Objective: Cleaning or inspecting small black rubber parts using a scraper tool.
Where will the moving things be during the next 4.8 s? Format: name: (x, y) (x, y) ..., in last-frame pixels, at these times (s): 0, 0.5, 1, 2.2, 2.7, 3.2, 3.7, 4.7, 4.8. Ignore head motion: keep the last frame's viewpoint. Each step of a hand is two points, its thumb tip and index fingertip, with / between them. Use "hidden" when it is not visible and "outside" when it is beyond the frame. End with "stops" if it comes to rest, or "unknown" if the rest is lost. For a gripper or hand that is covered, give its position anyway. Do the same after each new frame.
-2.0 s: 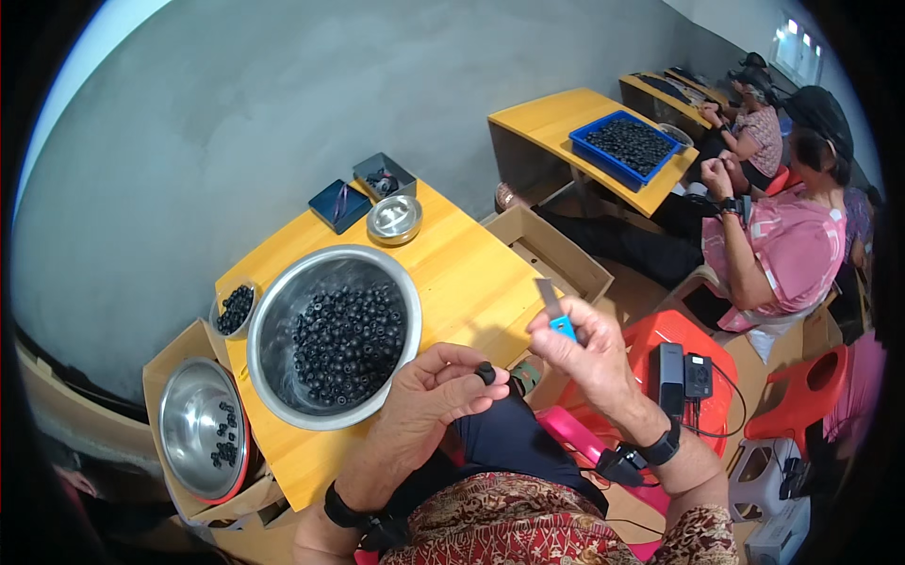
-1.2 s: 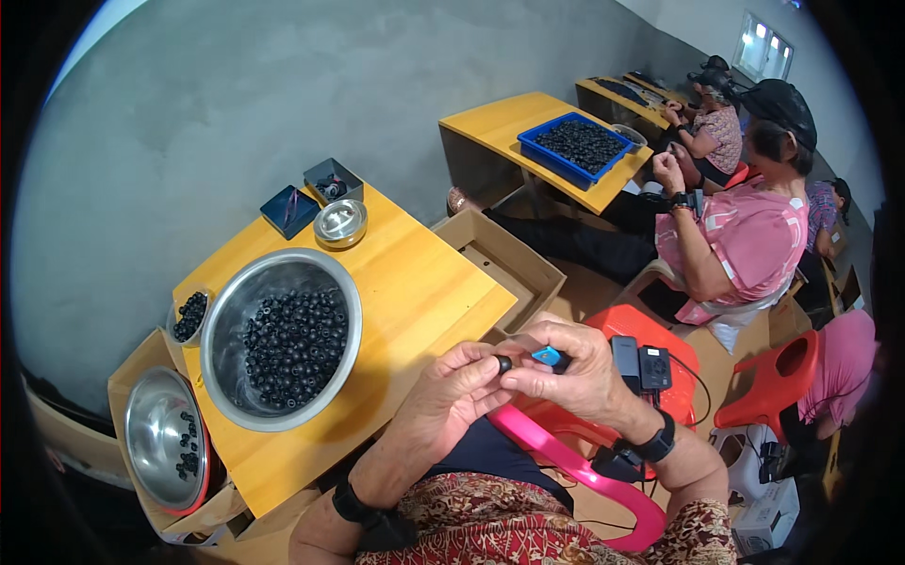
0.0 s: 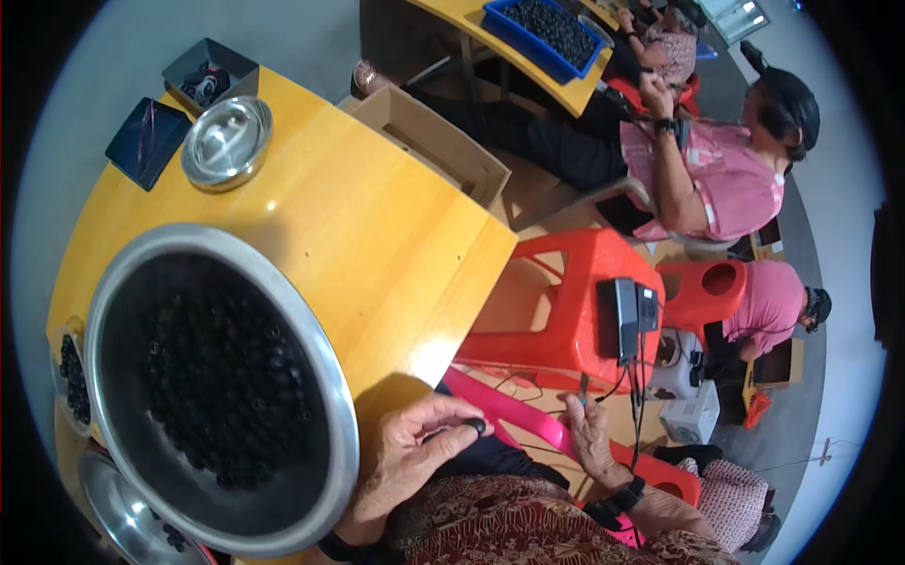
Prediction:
blue-handled scraper blade: (583, 393) (635, 419) (597, 466) (592, 460) (586, 471) (591, 468) (601, 463) (495, 529) (491, 498)
small black rubber part: (475, 427) (572, 433) (590, 448) (586, 450) (584, 443) (585, 443) (582, 445) (360, 563) outside
left hand: (471, 432)/(477, 418) (563, 433)/(569, 424) (589, 453)/(593, 435) (579, 459)/(582, 444) (576, 448)/(573, 439) (577, 449)/(575, 438) (574, 446)/(578, 428) outside/(338, 555) outside
right hand: (570, 399)/(562, 405) (627, 425)/(643, 404) (586, 476)/(614, 464) (587, 471)/(604, 458) (593, 459)/(602, 450) (594, 455)/(606, 444) (593, 458)/(610, 445) (472, 521)/(466, 530) (456, 497)/(456, 497)

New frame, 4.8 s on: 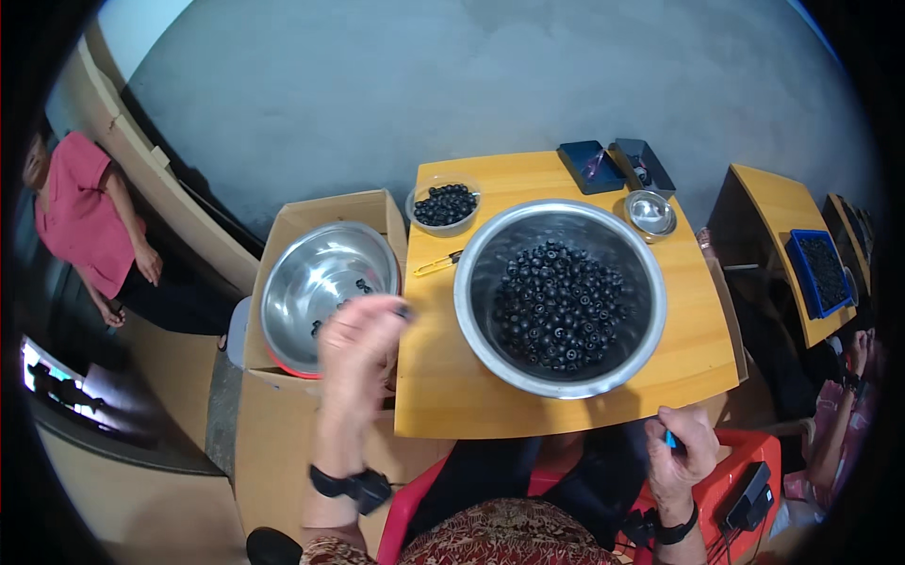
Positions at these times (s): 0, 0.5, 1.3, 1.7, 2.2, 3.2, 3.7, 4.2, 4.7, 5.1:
blue-handled scraper blade: (669, 438) (675, 418) (686, 431) (655, 431) (673, 442) (681, 446) (654, 455) (646, 468) (648, 460) (669, 450)
small black rubber part: hidden hidden hidden (626, 413) (653, 425) (654, 428) stops
left hand: (397, 321)/(401, 303) (316, 299)/(302, 288) (512, 305)/(522, 297) (620, 411)/(627, 399) (646, 434)/(654, 412) (646, 438)/(657, 376) (647, 440)/(661, 419) stops
right hand: (649, 431)/(663, 415) (659, 410)/(669, 399) (670, 421)/(678, 413) (627, 431)/(648, 401) (649, 442)/(663, 425) (652, 444)/(678, 425) (650, 450)/(669, 429) (656, 451)/(662, 444) (652, 452)/(667, 434) (656, 442)/(680, 426)

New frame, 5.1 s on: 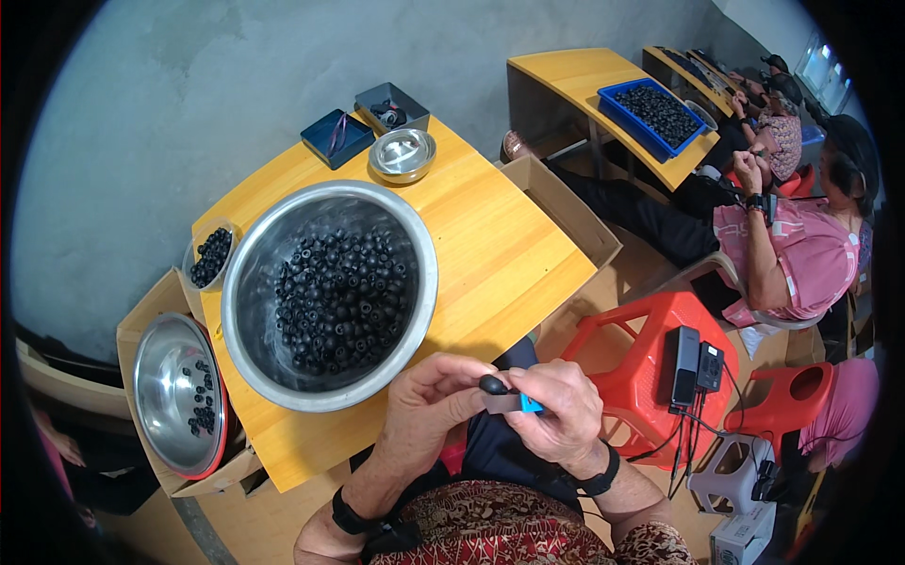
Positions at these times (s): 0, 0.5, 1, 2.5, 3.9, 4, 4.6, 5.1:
blue-handled scraper blade: (519, 403) (531, 385) (541, 362) (551, 336) (493, 428) (490, 442) (501, 438) (505, 438)
small black rubber part: (492, 384) (497, 376) (400, 386) hidden hidden hidden hidden hidden
small black rubber part: hidden hidden hidden hidden (473, 398) (478, 398) (489, 396) (493, 393)
left hand: (483, 401)/(487, 372) (490, 392)/(492, 365) (388, 389)/(391, 371) (325, 302)/(327, 286) (463, 398)/(459, 353) (467, 398)/(463, 351) (480, 402)/(484, 362) (484, 396)/(487, 350)
right hand: (504, 397)/(512, 375) (501, 391)/(514, 370) (516, 372)/(521, 362) (529, 342)/(532, 334) (484, 416)/(476, 391) (485, 415)/(479, 396) (490, 411)/(492, 396) (498, 407)/(501, 393)

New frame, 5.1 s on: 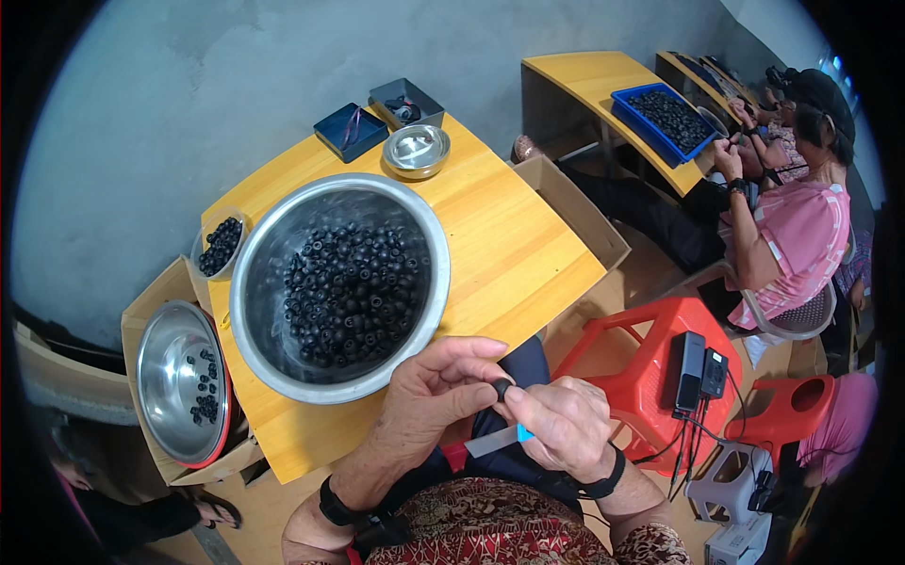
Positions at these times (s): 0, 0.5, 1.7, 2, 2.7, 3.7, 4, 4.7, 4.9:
blue-handled scraper blade: (512, 435) (510, 431) (518, 420) (513, 420) (536, 393) (515, 385) (502, 390) (526, 353) (527, 348)
small black rubber part: (502, 390) (503, 387) (504, 383) (498, 379) (175, 363) hidden hidden hidden hidden
small black rubber part: hidden hidden hidden hidden hidden (421, 353) (458, 381) (485, 381) (486, 376)
left hand: (493, 393)/(497, 347) (491, 392)/(493, 338) (490, 389)/(488, 335) (485, 386)/(480, 339) (179, 367)/(170, 354) (414, 367)/(416, 345) (452, 392)/(459, 375) (469, 385)/(471, 379) (469, 379)/(473, 375)
right hand: (506, 404)/(511, 389) (509, 401)/(510, 388) (511, 402)/(509, 379) (509, 393)/(506, 380) (513, 382)/(511, 361) (491, 382)/(489, 360) (471, 397)/(473, 371) (501, 377)/(491, 363) (503, 371)/(494, 357)

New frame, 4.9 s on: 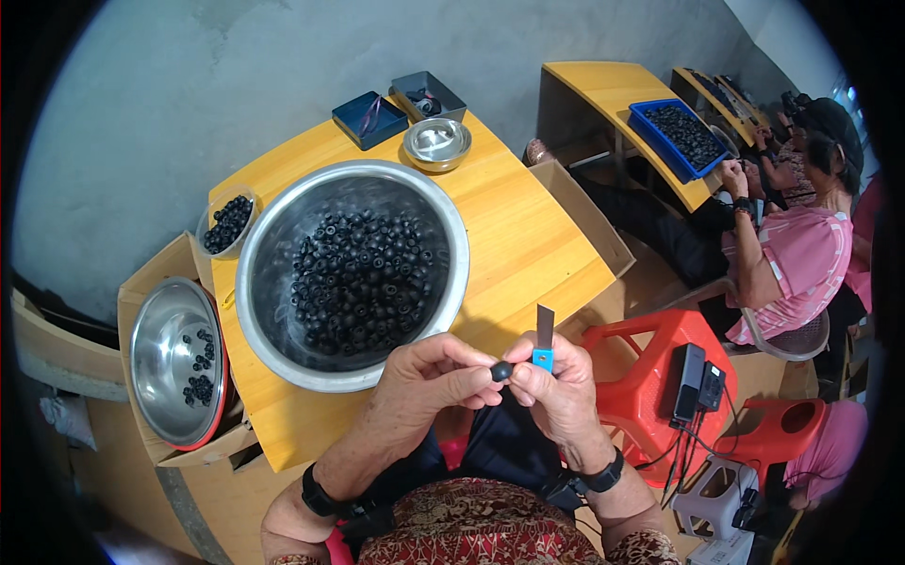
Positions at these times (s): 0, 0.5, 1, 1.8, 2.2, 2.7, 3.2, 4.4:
blue-handled scraper blade: (543, 346) (544, 339) (544, 338) (503, 379) (506, 377) (518, 385) (522, 376) (527, 415)
small black rubber part: (501, 371) (502, 363) (496, 357) (483, 362) (489, 362) (499, 370) (509, 387) (512, 377)
left hand: (485, 374)/(488, 370) (493, 376)/(497, 364) (496, 370)/(494, 349) (477, 375)/(476, 350) (485, 377)/(474, 352) (493, 383)/(487, 358) (494, 385)/(489, 362) (506, 387)/(515, 361)
right hand: (518, 367)/(509, 354) (522, 363)/(511, 351) (529, 353)/(518, 340) (500, 396)/(519, 380) (502, 394)/(522, 378) (511, 400)/(532, 386) (517, 395)/(536, 380) (523, 400)/(530, 375)

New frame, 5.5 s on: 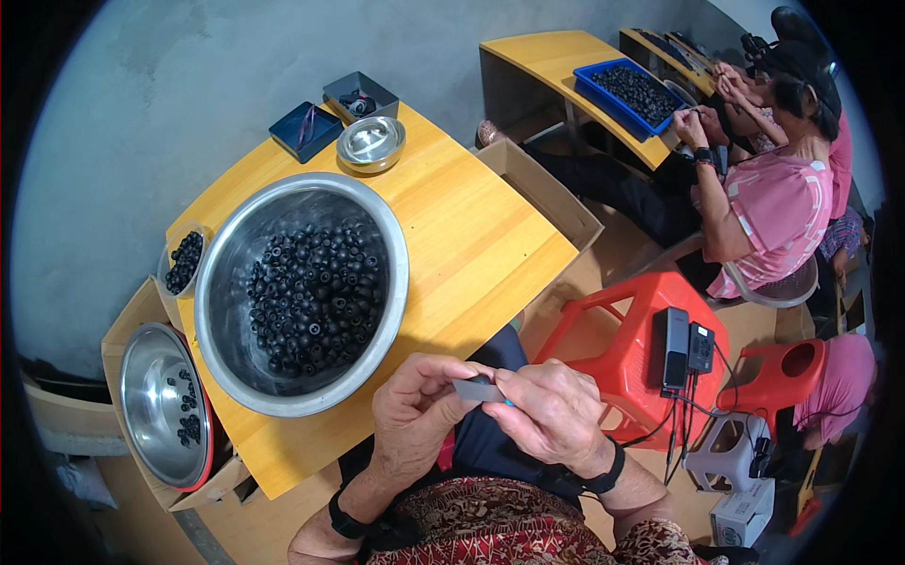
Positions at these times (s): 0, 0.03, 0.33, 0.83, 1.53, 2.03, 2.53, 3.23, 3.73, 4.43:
blue-handled scraper blade: (496, 394) (497, 394) (496, 394) (488, 388) (490, 392) (526, 376) (498, 408) stops
left hand: (471, 400)/(466, 371) (471, 399)/(465, 371) (471, 398)/(464, 370) (469, 389)/(469, 365) (465, 393)/(474, 371) (458, 391)/(465, 373) (470, 391)/(475, 366) (477, 395)/(481, 373) (469, 392)/(480, 372) (474, 390)/(485, 365)
right hand: (487, 405)/(499, 374) (487, 405)/(499, 374) (486, 404)/(498, 374) (487, 398)/(497, 374) (488, 403)/(498, 379) (513, 388)/(532, 362) (485, 403)/(488, 373) (493, 402)/(490, 382) stops

